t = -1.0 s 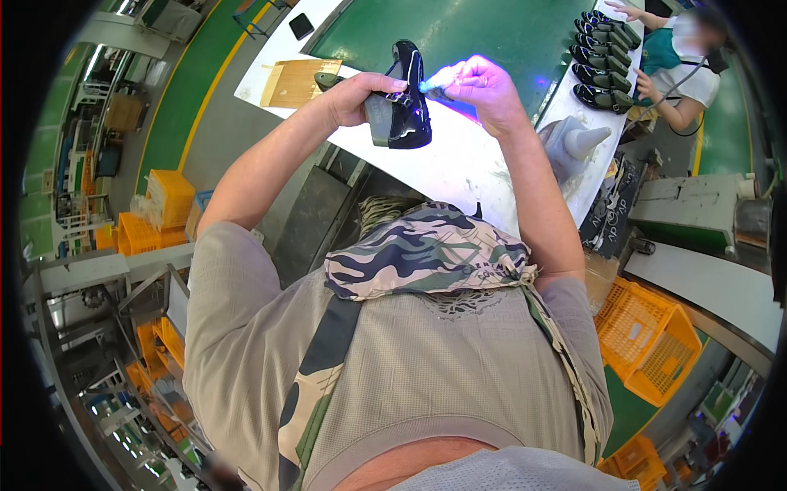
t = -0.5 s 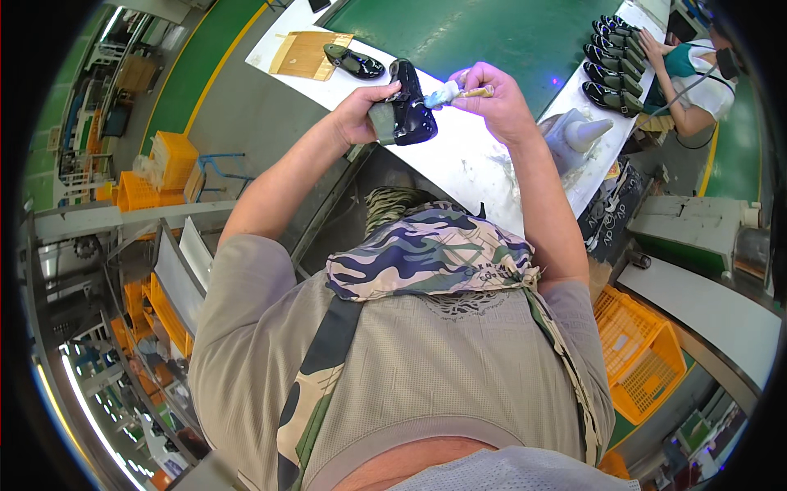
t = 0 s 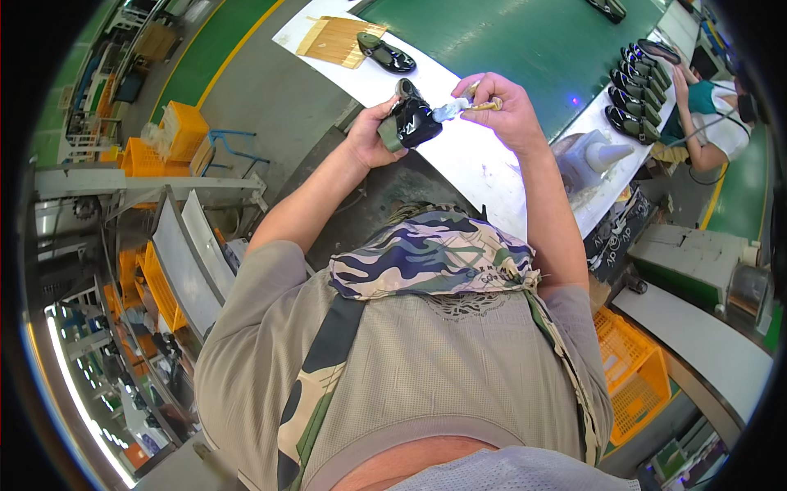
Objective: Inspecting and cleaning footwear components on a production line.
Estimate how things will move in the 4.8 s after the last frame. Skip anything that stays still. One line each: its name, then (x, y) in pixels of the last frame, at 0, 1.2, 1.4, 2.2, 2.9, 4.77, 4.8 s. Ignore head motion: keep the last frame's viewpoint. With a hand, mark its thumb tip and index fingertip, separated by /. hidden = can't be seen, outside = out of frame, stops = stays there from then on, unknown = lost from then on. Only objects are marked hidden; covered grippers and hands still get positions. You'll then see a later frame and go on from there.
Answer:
glossy black loafer: (409, 119) (208, 295) (206, 324) hidden hidden hidden hidden
glossy black loafer: (386, 53) (386, 53) (386, 53) (392, 60) (440, 6) (463, 49) (461, 48)
small cloth-wrapped cleaning brush: (464, 107) (359, 108) (381, 94) (552, 122) (560, 60) (528, 10) (527, 11)
left hand: (394, 97)/(417, 102) (181, 294)/(183, 292) (190, 290)/(189, 295) (380, 59)/(391, 52) (448, 20)/outside (456, 67)/(467, 54) (458, 65)/(469, 53)
right hand: (463, 117)/(480, 106) (362, 113)/(365, 100) (387, 102)/(396, 90) (548, 128)/(561, 130) (560, 64)/(572, 67) (526, 17)/(541, 18) (524, 18)/(540, 18)

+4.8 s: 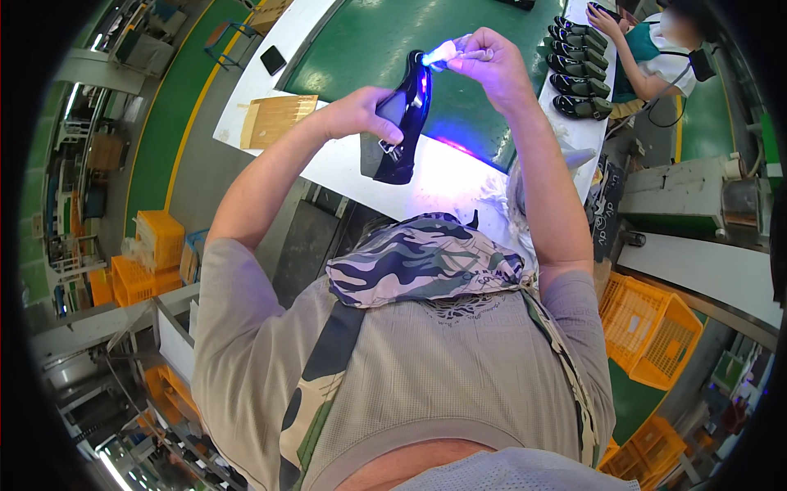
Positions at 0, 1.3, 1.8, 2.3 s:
glossy black loafer: (397, 122) (405, 213) (396, 234) (366, 225)
small cloth-wrapped cleaning brush: (450, 53) (436, 172) (427, 185) (402, 185)
left hand: (400, 140)/(406, 117) (377, 176)/(399, 175) (368, 194)/(388, 194) (347, 199)/(370, 194)
right hand: (450, 63)/(466, 56) (440, 182)/(452, 167) (431, 195)/(444, 178) (407, 192)/(421, 175)

